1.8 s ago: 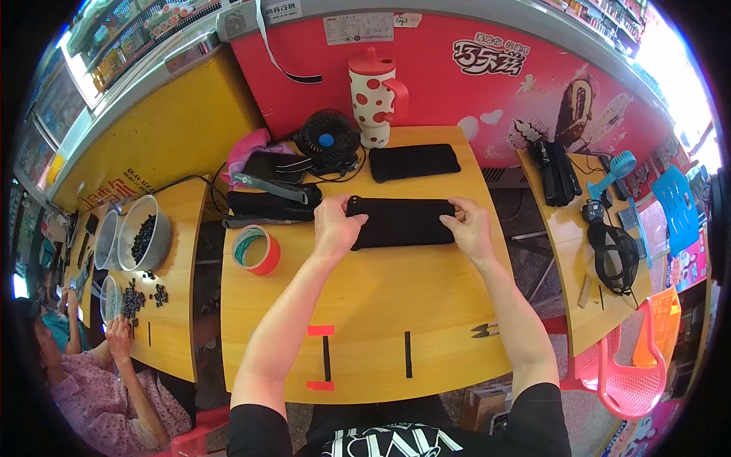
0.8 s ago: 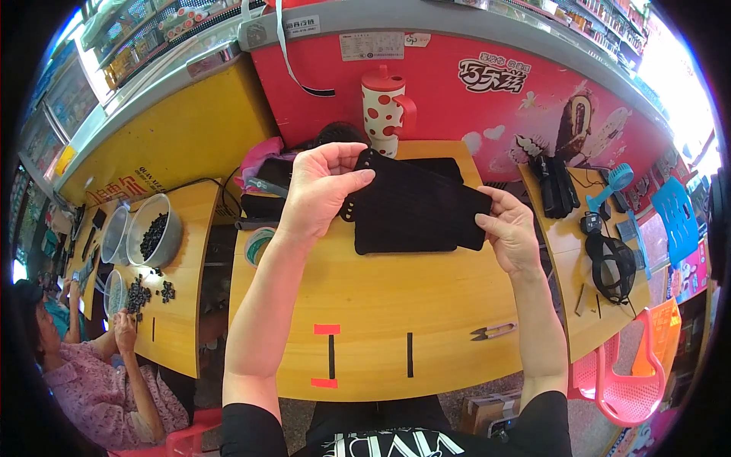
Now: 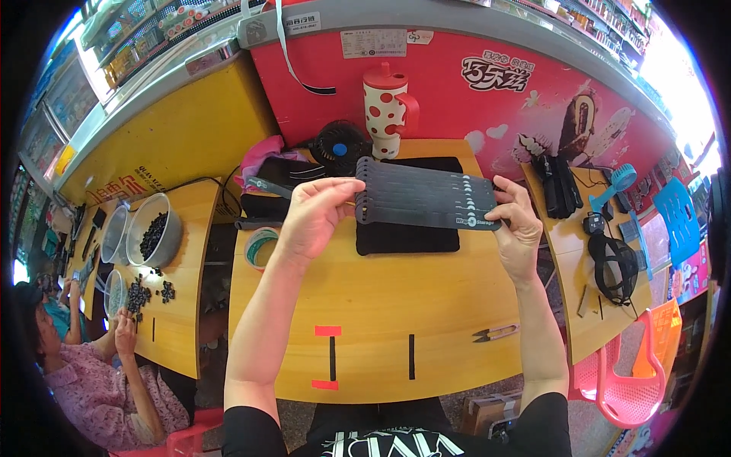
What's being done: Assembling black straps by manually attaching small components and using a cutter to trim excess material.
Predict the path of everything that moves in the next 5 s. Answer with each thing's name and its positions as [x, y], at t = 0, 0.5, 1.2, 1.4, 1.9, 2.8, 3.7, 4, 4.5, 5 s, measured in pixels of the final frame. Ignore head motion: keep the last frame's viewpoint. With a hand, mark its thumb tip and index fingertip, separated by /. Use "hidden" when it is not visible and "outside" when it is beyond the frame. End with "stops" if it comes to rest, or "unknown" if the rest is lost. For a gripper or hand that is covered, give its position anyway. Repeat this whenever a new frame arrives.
black strap sheet with white print: [426, 197] [414, 215] [405, 228] [404, 228] [406, 229] [405, 227] [421, 165] stops
stack of black strap sheets: [408, 238] [408, 238] [408, 238] [408, 238] [408, 238] [406, 249] [424, 179] stops
left hand: [351, 195]/[360, 184] [361, 212]/[357, 193] [360, 230]/[358, 214] [358, 232]/[353, 215] [364, 229]/[362, 225] [369, 216]/[373, 215] [387, 159]/[381, 169] [385, 165]/[381, 173] [389, 170]/[378, 175] outside
right hand: [489, 221]/[488, 216] [467, 218]/[471, 200] [447, 231]/[450, 216] [446, 231]/[450, 218] [447, 231]/[450, 217] [449, 229]/[459, 212] [456, 159]/[459, 165] [454, 162]/[460, 167] [459, 163]/[466, 167] [395, 240]/[394, 232]

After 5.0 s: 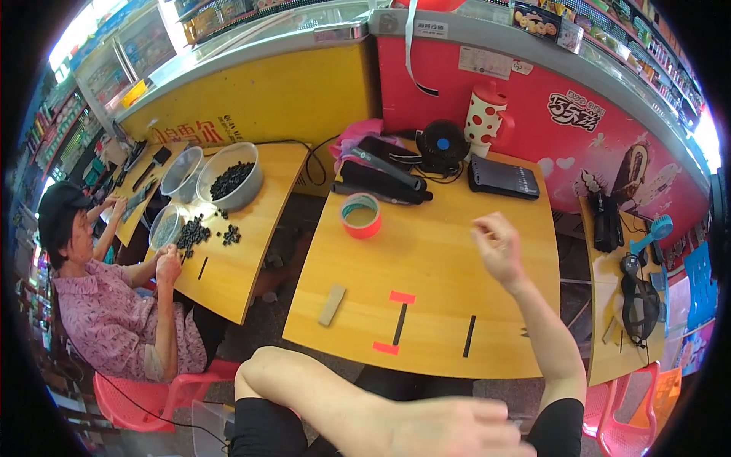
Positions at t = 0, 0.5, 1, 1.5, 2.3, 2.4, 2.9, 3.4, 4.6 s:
bundle of narrow black straps: [386, 168] [378, 165] [385, 139] [443, 303] [423, 346] [423, 346] [433, 366] [444, 413] [431, 416]
left hand: outside [300, 310]/[302, 292] [334, 311]/[334, 300] [411, 320]/[417, 310] [431, 397]/[435, 354] [430, 398]/[434, 353] [419, 424]/[437, 379] [435, 427]/[456, 390] [429, 374]/[448, 388]
right hand: [476, 231]/[477, 224] [399, 179]/[402, 167] [403, 161]/[403, 147] [466, 315]/[454, 305] [437, 408]/[439, 404] [437, 408]/[438, 405] [443, 399]/[448, 379] [441, 406]/[443, 391] [425, 409]/[457, 419]

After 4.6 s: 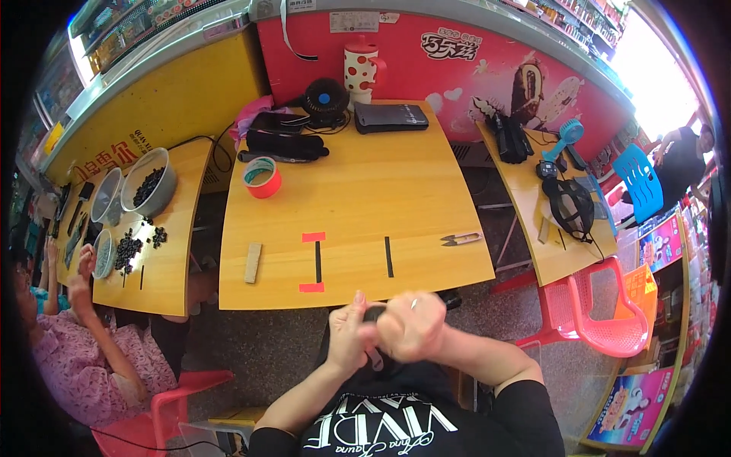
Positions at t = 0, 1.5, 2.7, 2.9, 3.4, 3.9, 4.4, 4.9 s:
bundle of narrow black straps: [372, 331] [379, 310] [378, 327] [392, 357] [384, 339] [385, 342] [376, 352] [364, 302]
left hand: [360, 296]/[385, 307] [341, 306]/[336, 321] [337, 310]/[337, 329] [347, 352]/[352, 366] [338, 314]/[340, 326] [345, 299]/[347, 318] [358, 303]/[358, 320] [344, 296]/[356, 314]
right hand: [363, 324]/[400, 328] [409, 279]/[432, 292] [380, 357]/[417, 352] [412, 311]/[431, 307] [403, 317]/[439, 317] [407, 371]/[441, 363] [396, 413]/[433, 382] [390, 239]/[415, 254]

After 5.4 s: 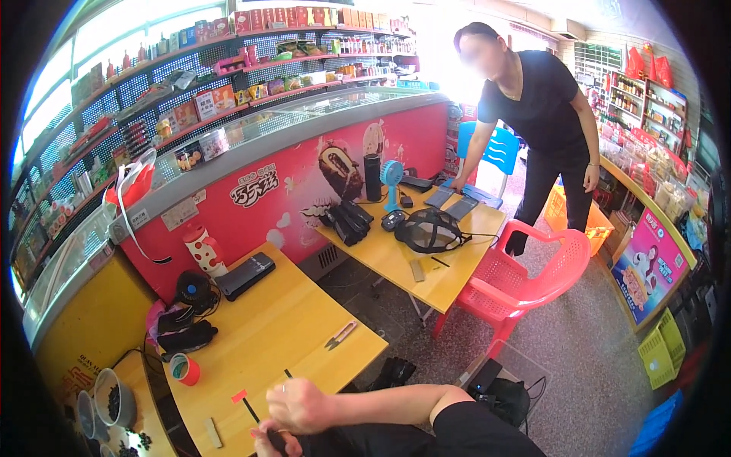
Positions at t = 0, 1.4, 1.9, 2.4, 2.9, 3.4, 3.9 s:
bundle of narrow black straps: [275, 439] [309, 428] [314, 443] [318, 448] [313, 449] [326, 453] [318, 450]
left hand: [252, 426]/[283, 425] [313, 443]/[324, 449] [306, 440]/[309, 447] [315, 444]/[315, 453] [307, 447]/[310, 455] outside [318, 441]/[328, 433]
right hand: [268, 421]/[286, 414] [298, 420]/[325, 408] outside/[342, 445] outside outside outside/[338, 436] [312, 404]/[320, 412]

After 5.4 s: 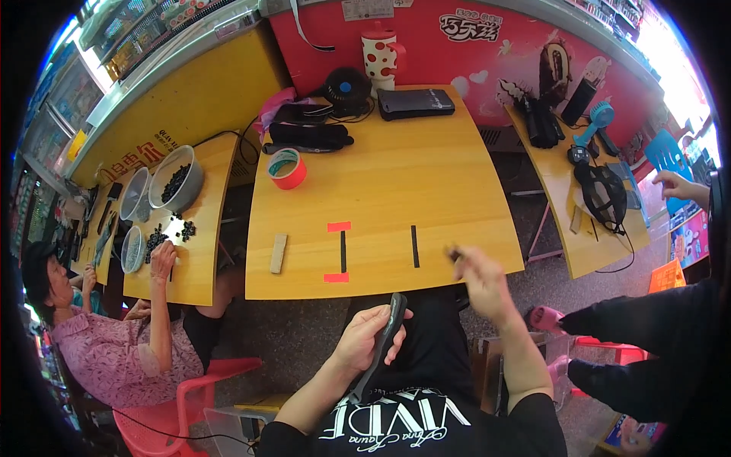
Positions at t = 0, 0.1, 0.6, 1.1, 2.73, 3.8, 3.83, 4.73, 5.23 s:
bundle of narrow black straps: [382, 346] [380, 346] [383, 343] [383, 346] [390, 330] [364, 348] [365, 348] [366, 350] [370, 344]
thread snips: [456, 255] [426, 294] [412, 310] [412, 312] [417, 316] [404, 323] stops
left hand: [386, 307]/[409, 316] [385, 307]/[407, 315] [387, 311]/[404, 319] [391, 313]/[404, 323] [394, 322]/[399, 331] [368, 314]/[387, 324] [370, 314]/[388, 324] stops
right hand: [462, 265]/[452, 250] [436, 306]/[424, 290] [415, 323]/[414, 303] [415, 324]/[417, 303] [413, 325]/[422, 317] [403, 332]/[414, 324] [403, 332]/[413, 324] [398, 334]/[408, 325] [397, 333]/[406, 327]

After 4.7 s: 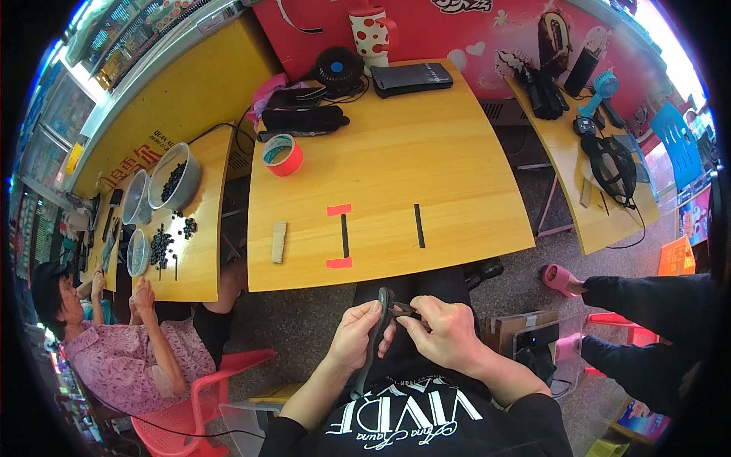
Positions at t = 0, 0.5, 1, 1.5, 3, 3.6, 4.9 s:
bundle of narrow black straps: [373, 338] [378, 332] [418, 360] [382, 334] [387, 338] [351, 306] [355, 306]
thread snips: [407, 310] [405, 309] [506, 210] [430, 291] [471, 199] stops
left hand: [377, 303]/[398, 312] [380, 304]/[396, 312] [407, 341]/[409, 352] [395, 323]/[404, 318] [379, 335]/[389, 316] [372, 368]/[366, 357] [397, 376]/[397, 366]
right hand: [406, 320]/[416, 310] [405, 319]/[414, 312] [492, 228]/[494, 230] [424, 296]/[432, 289] [407, 329]/[402, 332] [386, 374]/[389, 368] [406, 374]/[411, 367]

